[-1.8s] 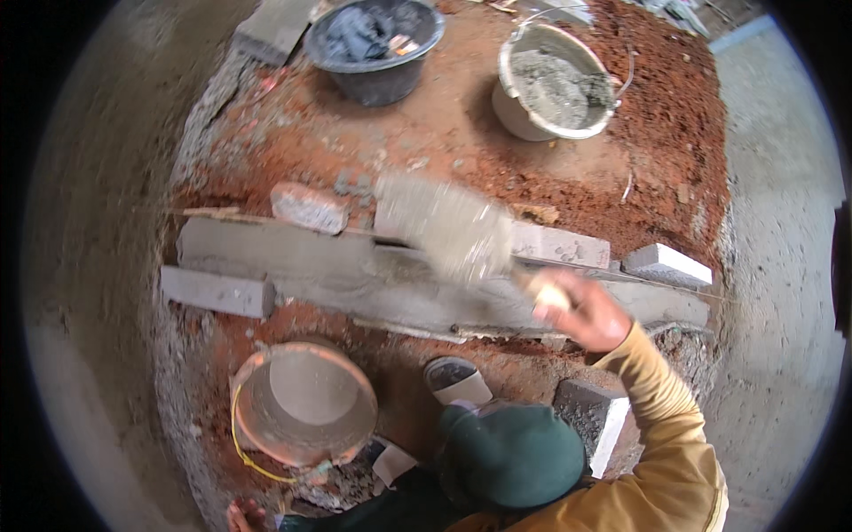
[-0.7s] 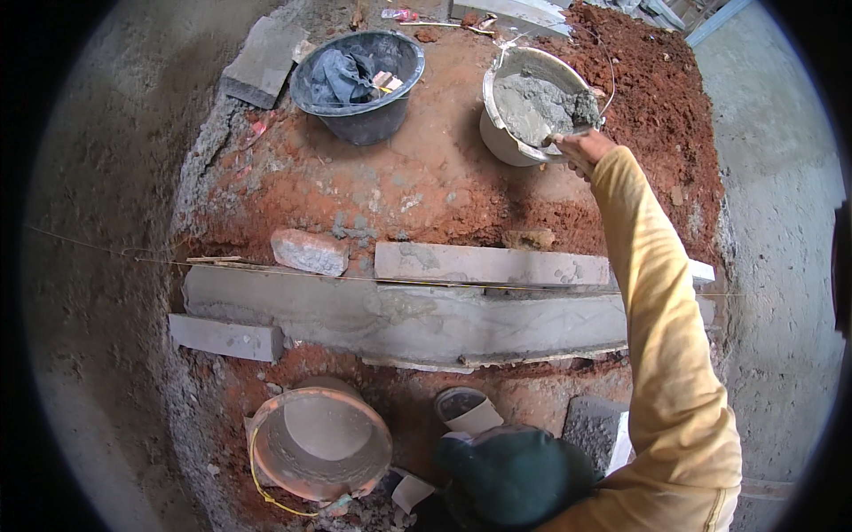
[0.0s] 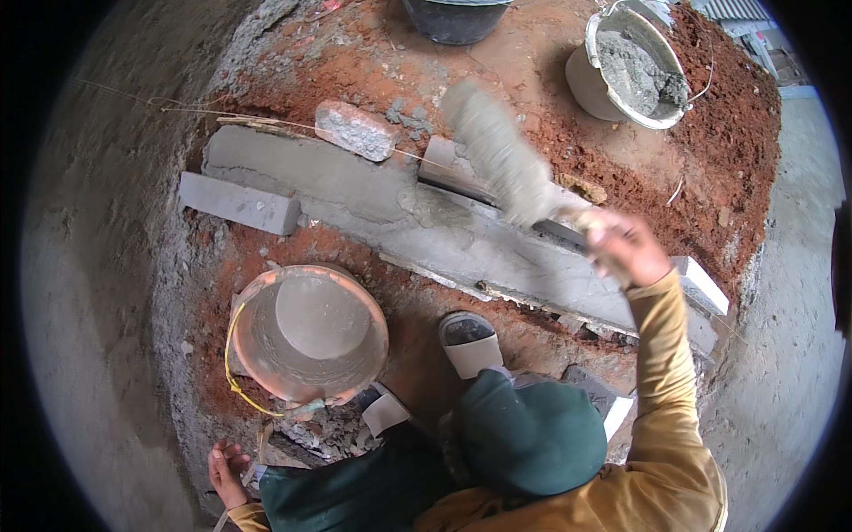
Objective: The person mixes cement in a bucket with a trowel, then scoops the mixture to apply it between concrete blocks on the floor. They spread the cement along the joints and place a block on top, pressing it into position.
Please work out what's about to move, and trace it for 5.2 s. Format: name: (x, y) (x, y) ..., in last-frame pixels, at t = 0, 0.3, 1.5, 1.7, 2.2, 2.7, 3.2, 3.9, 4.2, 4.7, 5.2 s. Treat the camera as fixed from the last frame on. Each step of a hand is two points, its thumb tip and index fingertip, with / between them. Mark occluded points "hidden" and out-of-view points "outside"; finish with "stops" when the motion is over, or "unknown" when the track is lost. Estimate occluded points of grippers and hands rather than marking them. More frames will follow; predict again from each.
wooden-handled trowel: (519, 180) (457, 245) (465, 240) (488, 260) (646, 82) (630, 91) (643, 96) (379, 168) (367, 187) (484, 248) (665, 77)
left hand: (210, 449)/(221, 441) (211, 458)/(222, 450) (206, 445)/(217, 437) (210, 445)/(220, 437) (215, 433)/(225, 427) (216, 440)/(227, 438) (215, 443)/(225, 436) (242, 509)/(225, 484) (242, 493)/(231, 471) (236, 468)/(227, 448) (239, 436)/(226, 420)
right hand: (591, 230)/(572, 215) (510, 281)/(502, 261) (484, 285)/(493, 263) (508, 303)/(516, 281) (672, 144)/(674, 139) (644, 107)/(650, 121) (678, 137)/(667, 137) (413, 209)/(418, 181) (393, 210)/(400, 197) (522, 288)/(521, 260) (691, 120)/(698, 121)

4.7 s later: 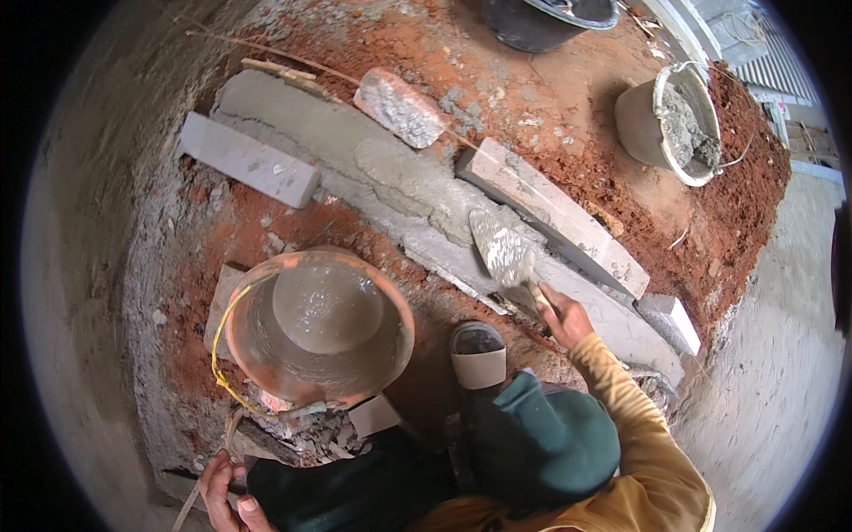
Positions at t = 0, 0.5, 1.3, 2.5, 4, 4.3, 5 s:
wooden-handled trowel: (509, 261) (710, 143) (689, 132) (349, 143) (680, 145) (675, 145) (494, 217)
left hand: (245, 497)/(225, 467) (244, 456)/(223, 432) (256, 492)/(236, 465) outside/(253, 513) (246, 475)/(232, 453) (254, 480)/(233, 465) (270, 517)/(249, 487)
right hand: (540, 308)/(542, 280) (722, 187)/(726, 188) (711, 174)/(701, 167) (374, 168)/(381, 147) (687, 166)/(694, 170) (685, 166)/(683, 172) (571, 288)/(555, 258)

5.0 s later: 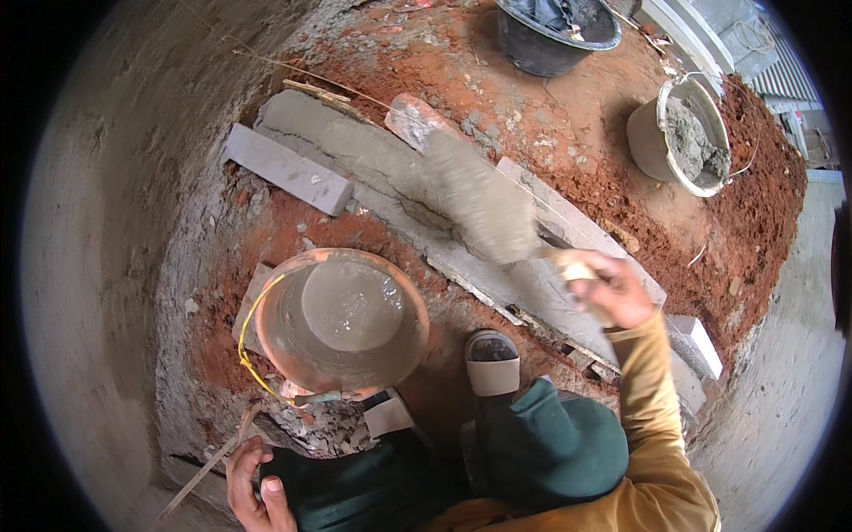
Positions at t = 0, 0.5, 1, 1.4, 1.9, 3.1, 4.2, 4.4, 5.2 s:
wooden-handled trowel: (503, 223) (426, 174) (478, 245) (534, 296) (709, 153) (593, 159) (317, 124) (359, 143) (447, 206)
left hand: (266, 477)/(254, 450) (266, 498)/(251, 465) (275, 479)/(261, 451) (261, 450)/(252, 426) (269, 444)/(258, 424) (289, 479)/(275, 454) (268, 516)/(269, 496) (268, 509)/(268, 491) (281, 496)/(265, 462)
right hand: (574, 289)/(560, 261) (448, 225)/(451, 198) (495, 295)/(499, 267) (562, 357)/(572, 321) (729, 180)/(729, 185) (649, 231)/(634, 202) (333, 134)/(340, 126) (380, 162)/(386, 151) (475, 242)/(475, 221)

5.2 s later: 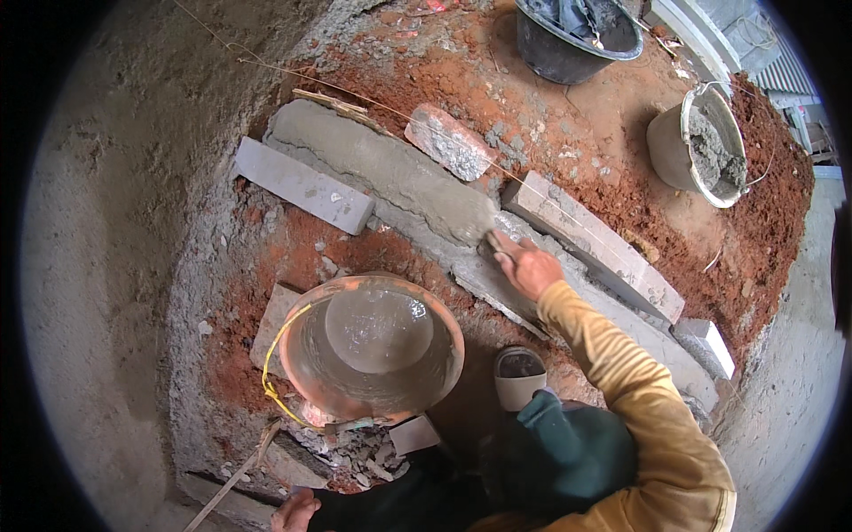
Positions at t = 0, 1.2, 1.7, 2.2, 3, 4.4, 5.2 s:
wooden-handled trowel: (473, 222) (716, 166) (706, 165) (688, 196) (474, 224) (709, 146) (540, 263)
left hand: outside/(307, 502) (308, 492)/(287, 465) (306, 485)/(286, 462) (329, 507)/(315, 482) outside/(305, 507) (309, 484)/(288, 460) (306, 501)/(297, 477)
right hand: (502, 259)/(500, 236) (733, 192)/(732, 196) (718, 184)/(712, 193) (725, 253)/(711, 236) (501, 255)/(503, 235) (709, 177)/(710, 179) (561, 318)/(567, 295)

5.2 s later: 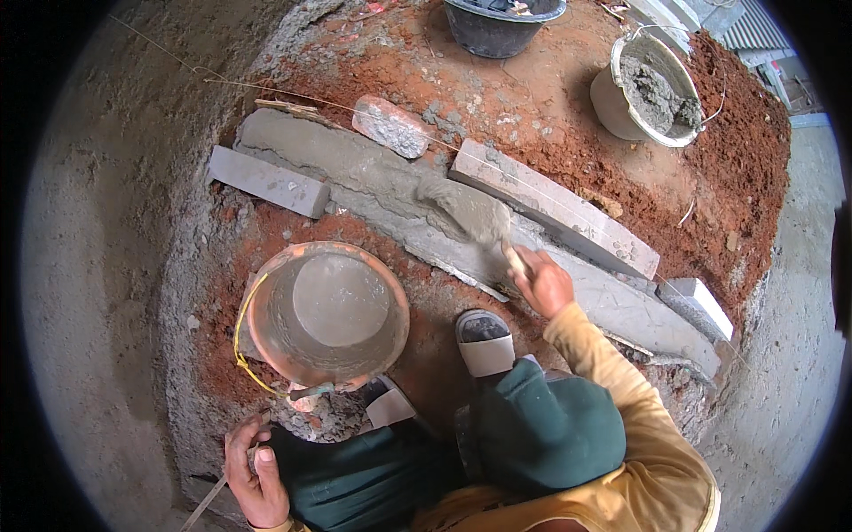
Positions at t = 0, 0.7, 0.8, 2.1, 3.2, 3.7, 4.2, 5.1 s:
wooden-handled trowel: (486, 223) (503, 257) (503, 260) (648, 114) (370, 174) (327, 141) (378, 172) (478, 208)
left hand: (255, 447)/(252, 428) (257, 456)/(254, 435) (267, 452)/(258, 428) (270, 431)/(264, 416) (271, 489)/(257, 460) (269, 497)/(267, 476) (283, 473)/(262, 442) (274, 445)/(267, 413)
right hand: (513, 275)/(519, 252) (539, 299)/(537, 277) (552, 305)/(548, 280) (688, 180)/(677, 164) (408, 187)/(413, 182) (353, 141)/(360, 151) (443, 228)/(448, 199) (499, 274)/(512, 258)

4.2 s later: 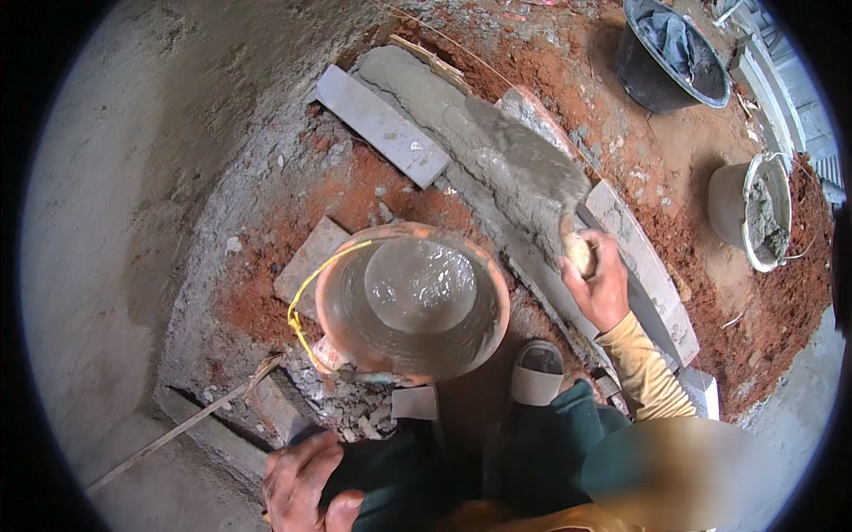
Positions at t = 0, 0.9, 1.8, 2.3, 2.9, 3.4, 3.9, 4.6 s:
wooden-handled trowel: (546, 189) (606, 260) (648, 395) (623, 355) (618, 360) (618, 360) (618, 360) hidden
large rough-faced gray concrete block: hidden hidden outside outside outside (594, 502) (604, 501) (745, 488)
left hand: (359, 493)/(333, 451) (351, 458)/(343, 415) (400, 454)/(399, 409) (377, 473)/(384, 422) (383, 427)/(396, 386) (404, 425)/(421, 396) (587, 364)/(578, 353) unknown
right hand: (570, 264)/(585, 240) (586, 320)/(600, 309) (609, 443)/(624, 431) (599, 374)/(602, 372) (586, 491)/(614, 499) (530, 507)/(561, 512) (530, 524)/(564, 521) (731, 498)/(780, 460)

